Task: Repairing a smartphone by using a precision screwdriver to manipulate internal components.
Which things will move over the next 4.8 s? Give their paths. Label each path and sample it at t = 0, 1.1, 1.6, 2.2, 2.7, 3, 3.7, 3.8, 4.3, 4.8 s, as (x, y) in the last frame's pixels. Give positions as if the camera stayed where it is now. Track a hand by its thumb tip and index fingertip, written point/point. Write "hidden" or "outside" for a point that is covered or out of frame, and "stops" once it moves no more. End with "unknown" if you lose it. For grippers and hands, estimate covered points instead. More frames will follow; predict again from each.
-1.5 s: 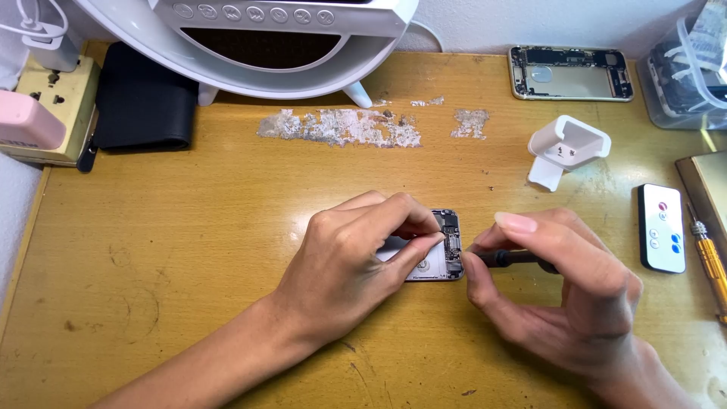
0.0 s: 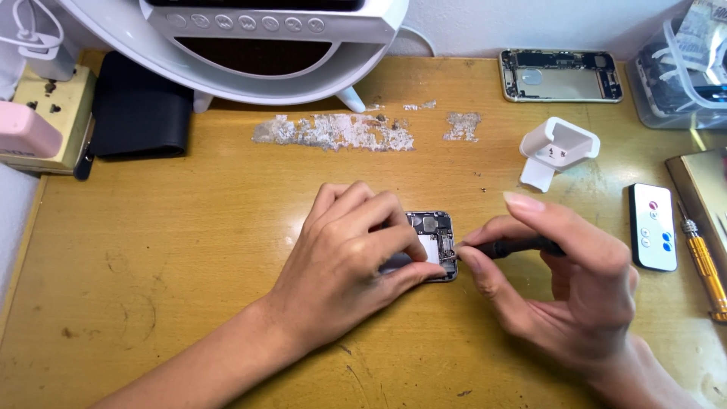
black precision screwdriver: (513, 245) (516, 255) (493, 273) (495, 270) (486, 274) (506, 264) (530, 260) (533, 259) (659, 168) (652, 161)
opened silver smartphone: (420, 247) (414, 251) (417, 251) (416, 250) (415, 251) (414, 251) (426, 234) (426, 234) (404, 255) (404, 255)
left hand: (444, 271)/(413, 255) (428, 243)/(419, 241) (431, 248)/(405, 247) (431, 245)/(411, 242) (431, 249)/(407, 248) (439, 254)/(417, 249) (454, 278)/(427, 262) (452, 274)/(427, 263) (460, 264)/(431, 256) (518, 215)/(476, 199)
right hand: (463, 251)/(526, 203) (466, 254)/(533, 208) (459, 266)/(496, 246) (460, 269)/(504, 248) (456, 270)/(496, 247) (462, 263)/(519, 225) (472, 259)/(577, 221) (468, 255)/(577, 215) (622, 156)/(636, 160) (610, 150)/(619, 156)

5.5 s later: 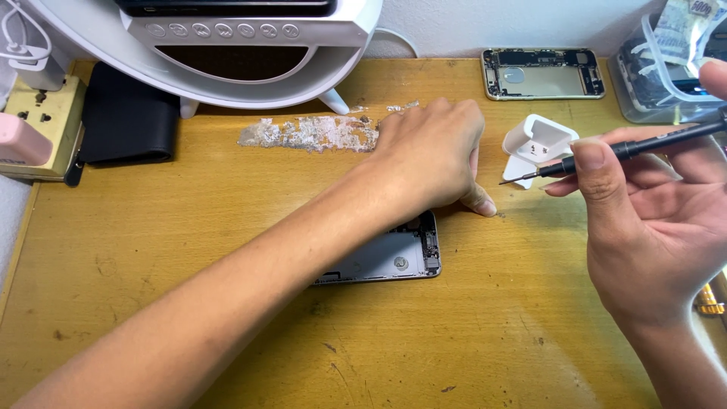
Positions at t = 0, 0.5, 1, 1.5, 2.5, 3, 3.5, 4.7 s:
black precision screwdriver: (627, 150) (629, 150) (661, 154) (651, 149) (637, 156) (634, 156) (635, 157) (626, 160)
left hand: (495, 224)/(466, 174) (497, 223)/(456, 167) (482, 191)/(415, 191) (453, 241)/(461, 181) (474, 261)/(466, 205) (473, 263)/(479, 202) (452, 250)/(453, 208) (480, 265)/(480, 197)
right hand: (583, 139)/(603, 141) (583, 140)/(616, 129) (716, 111)/(685, 88) (589, 134)/(594, 99) (577, 139)/(582, 105) (572, 141)/(580, 103) (574, 142)/(579, 106) (566, 143)/(572, 109)

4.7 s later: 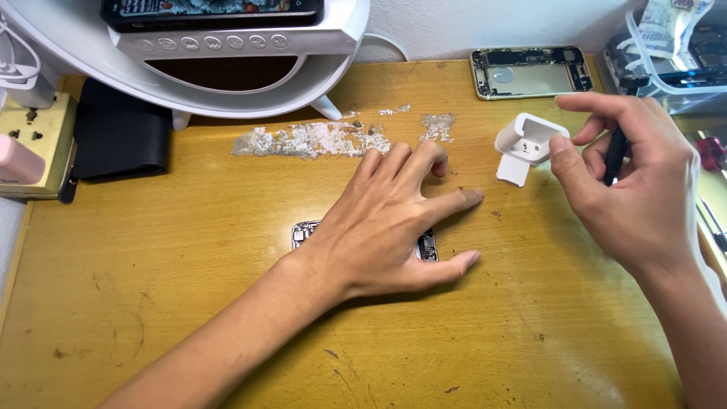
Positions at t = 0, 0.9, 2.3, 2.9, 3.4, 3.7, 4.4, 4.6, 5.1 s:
black precision screwdriver: (616, 153) (612, 162) (488, 168) (501, 196) (472, 194) (470, 194) (437, 189) (435, 189) (441, 190)
opened silver smartphone: (421, 247) (363, 253) (384, 211) (375, 210) stops
white plastic phone stand: (527, 144) (528, 147) (373, 179) stops
left hand: (477, 262)/(474, 195) (351, 295)/(323, 216) (339, 228)/(317, 228) (322, 203)/(320, 187) (322, 205)/(315, 182) (326, 211)/(321, 195) (327, 205)/(320, 202) stops
right hand: (557, 139)/(562, 105) (539, 173)/(557, 120) (452, 203)/(451, 191) (517, 162)/(510, 138) (455, 188)/(476, 170) (456, 189)/(468, 173) (440, 155)/(455, 113) (423, 167)/(455, 119) (447, 156)/(461, 116)

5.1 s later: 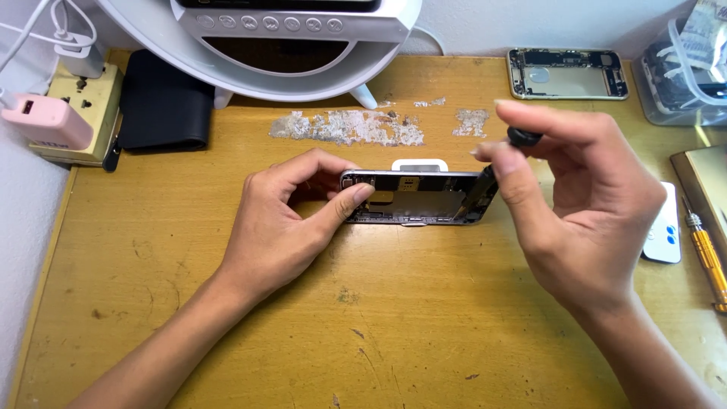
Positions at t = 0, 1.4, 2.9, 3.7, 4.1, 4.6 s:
black precision screwdriver: (486, 182) (514, 180) (473, 178) (465, 168) (462, 173) (470, 177)
left hand: (368, 190)/(361, 187) (406, 247)/(378, 214) (410, 234)/(392, 241) (407, 236)/(382, 248) (407, 235)/(382, 244) (414, 237)/(388, 244)
right hand: (495, 148)/(514, 110) (541, 141)/(583, 102) (473, 145)/(510, 105) (447, 156)/(476, 106) (446, 159)/(475, 109) (477, 142)/(509, 94)

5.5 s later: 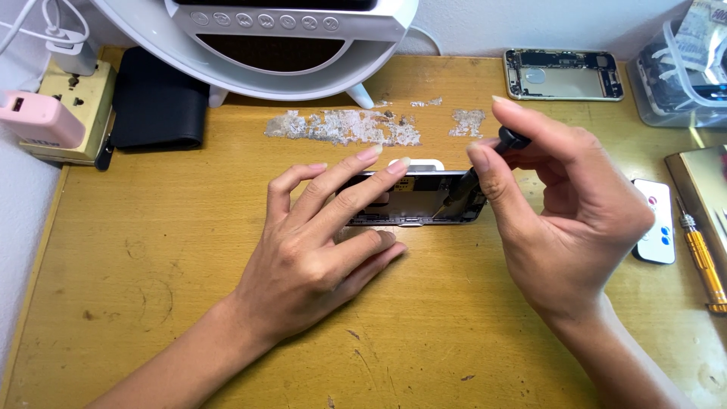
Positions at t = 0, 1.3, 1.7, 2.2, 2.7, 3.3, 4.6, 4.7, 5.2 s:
black precision screwdriver: (468, 182) (471, 181) (460, 195) (444, 205) (460, 189) (461, 190) (440, 176) (437, 180) (436, 181)
left hand: (407, 241)/(377, 250) (409, 244)/(384, 248) (412, 249)/(377, 248) (409, 242)/(377, 250) (402, 233)/(390, 240) (400, 238)/(382, 250) (401, 238)/(382, 247) (405, 242)/(383, 248) (406, 239)/(384, 242)
right hand: (475, 146)/(510, 107) (481, 148)/(513, 101) (470, 166)/(513, 116) (448, 182)/(488, 137) (476, 154)/(507, 126) (478, 154)/(504, 127) (445, 138)/(444, 106) (450, 146)/(435, 112) (427, 145)/(440, 107)

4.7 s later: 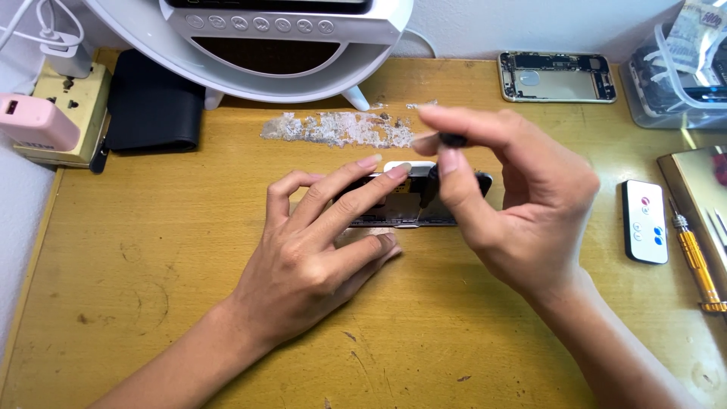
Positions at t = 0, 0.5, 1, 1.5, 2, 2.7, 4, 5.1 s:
black precision screwdriver: (433, 182) (431, 183) (450, 172) (431, 193) (442, 181) (422, 183) (415, 187) (442, 183)
left hand: (401, 244)/(380, 250) (402, 240)/(380, 244) (401, 242)/(367, 255) (405, 247)/(367, 248) (394, 231)/(376, 235) (385, 232)/(372, 238) (385, 232)/(362, 242) (394, 236)/(368, 238)
right hand: (445, 149)/(430, 115) (422, 148)/(434, 110) (451, 135)/(477, 86) (437, 165)/(472, 112) (447, 149)/(486, 102) (421, 150)/(445, 111) (407, 161)/(422, 114) (454, 153)/(490, 97)

